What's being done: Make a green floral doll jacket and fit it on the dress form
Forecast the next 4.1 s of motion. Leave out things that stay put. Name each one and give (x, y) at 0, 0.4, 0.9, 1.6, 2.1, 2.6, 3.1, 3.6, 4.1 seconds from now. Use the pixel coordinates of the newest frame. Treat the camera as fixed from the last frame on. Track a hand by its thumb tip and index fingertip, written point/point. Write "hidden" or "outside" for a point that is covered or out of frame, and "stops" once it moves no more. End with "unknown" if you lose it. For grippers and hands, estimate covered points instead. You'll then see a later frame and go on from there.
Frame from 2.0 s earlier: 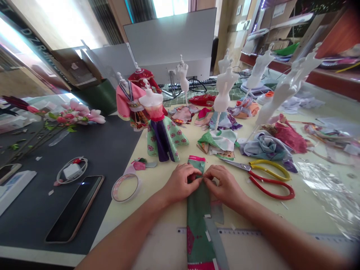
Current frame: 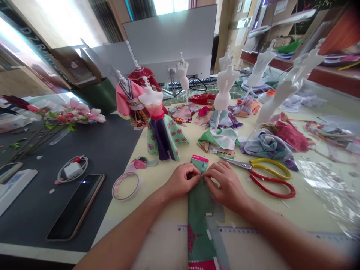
right hand: (207, 176)/(205, 180) (206, 177)/(205, 182) (207, 177)/(206, 182) (210, 177)/(210, 182) (219, 175)/(221, 180) (232, 251)/(220, 269) (234, 268)/outside (219, 225)/(218, 239) (223, 184)/(219, 190)

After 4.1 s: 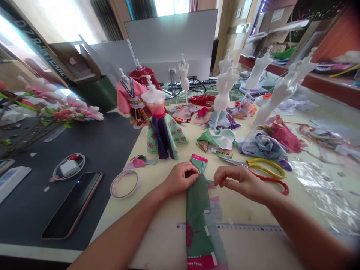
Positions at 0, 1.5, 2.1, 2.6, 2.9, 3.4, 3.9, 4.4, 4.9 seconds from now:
green floral fabric jacket piece with pink cuffs: (199, 205) (202, 206) (204, 207) (201, 211) (205, 206) (207, 205) (207, 205) (206, 206) (210, 204)
left hand: (198, 175)/(199, 177) (204, 176)/(204, 177) (206, 185)/(205, 187) (210, 194)/(205, 186) (206, 184)/(206, 187) (206, 182)/(207, 186) (206, 182)/(206, 185) (208, 183)/(208, 187) (213, 183)/(216, 185)
right hand: (221, 182)/(218, 187) (219, 174)/(221, 182) (221, 175)/(224, 183) (219, 175)/(221, 182) (220, 175)/(222, 182) (220, 175)/(224, 182) (221, 175)/(224, 183) stops

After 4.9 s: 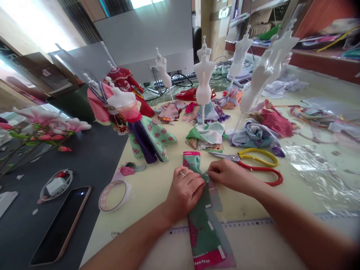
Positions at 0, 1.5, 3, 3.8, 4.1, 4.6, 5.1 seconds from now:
left hand: (202, 183)/(205, 184) (206, 185)/(209, 184) (206, 189)/(207, 186) (206, 188)/(206, 185) (205, 188)/(205, 185) (210, 191)/(209, 179) (211, 193)/(209, 179)
right hand: (213, 173)/(217, 180) (219, 165)/(214, 168) (215, 182)/(213, 186) (217, 181)/(218, 189) stops

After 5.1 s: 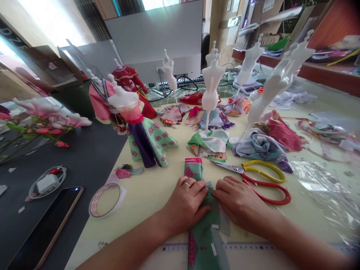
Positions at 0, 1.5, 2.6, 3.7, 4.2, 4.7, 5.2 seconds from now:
right hand: (220, 195)/(220, 203) (216, 182)/(213, 185) (216, 181)/(213, 184) (217, 186)/(216, 189) stops

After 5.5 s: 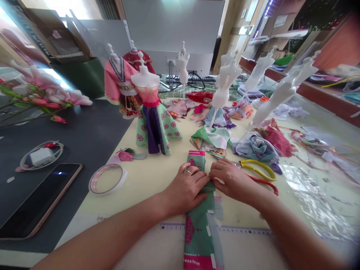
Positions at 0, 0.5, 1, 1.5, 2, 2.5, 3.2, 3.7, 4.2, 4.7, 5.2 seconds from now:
green floral fabric jacket piece with pink cuffs: (200, 206) (200, 206) (201, 206) (200, 206) (200, 205) (201, 202) (200, 199) (197, 207) (171, 214) (165, 207) (167, 208)
left hand: (208, 195)/(211, 179) (208, 195)/(210, 182) (208, 195)/(211, 182) (208, 195)/(211, 180) (206, 190)/(207, 179) (194, 177)/(188, 175) (194, 170)/(191, 162) (185, 170)/(186, 167) (152, 199)/(153, 182) (181, 251)/(186, 251) (184, 251)/(191, 250)
right hand: (215, 177)/(215, 184) (219, 174)/(213, 178) (215, 176)/(215, 179) (217, 174)/(213, 177) (213, 174)/(212, 175) (211, 177)/(211, 177) (215, 166)/(213, 168) (220, 165)/(216, 167) (218, 167)/(214, 170) (214, 189)/(209, 189) outside

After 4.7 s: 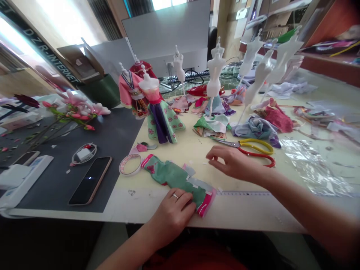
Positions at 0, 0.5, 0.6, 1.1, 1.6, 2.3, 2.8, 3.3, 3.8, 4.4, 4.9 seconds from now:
green floral fabric jacket piece with pink cuffs: (175, 178) (177, 179) (177, 178) (177, 178) (187, 185) (187, 184) (188, 182) (188, 182) (188, 182) (187, 180) (183, 178)
left hand: (189, 206)/(194, 207) (191, 206)/(197, 206) (192, 204)/(198, 205) (197, 202)/(201, 204) (213, 186)/(214, 182) (209, 183)/(207, 184) (210, 175)/(209, 179) (211, 176)/(214, 175) (214, 177)/(214, 176) (209, 177)/(208, 179) (201, 173)/(201, 175)
right hand: (212, 161)/(208, 162) (255, 229)/(249, 232) (248, 217)/(237, 211) (246, 216)/(233, 211) (234, 210)/(226, 204) (232, 188)/(231, 190) (234, 181)/(232, 183) (233, 179)/(230, 179) (233, 179)/(229, 175) (231, 180)/(225, 174) (218, 171)/(218, 172)

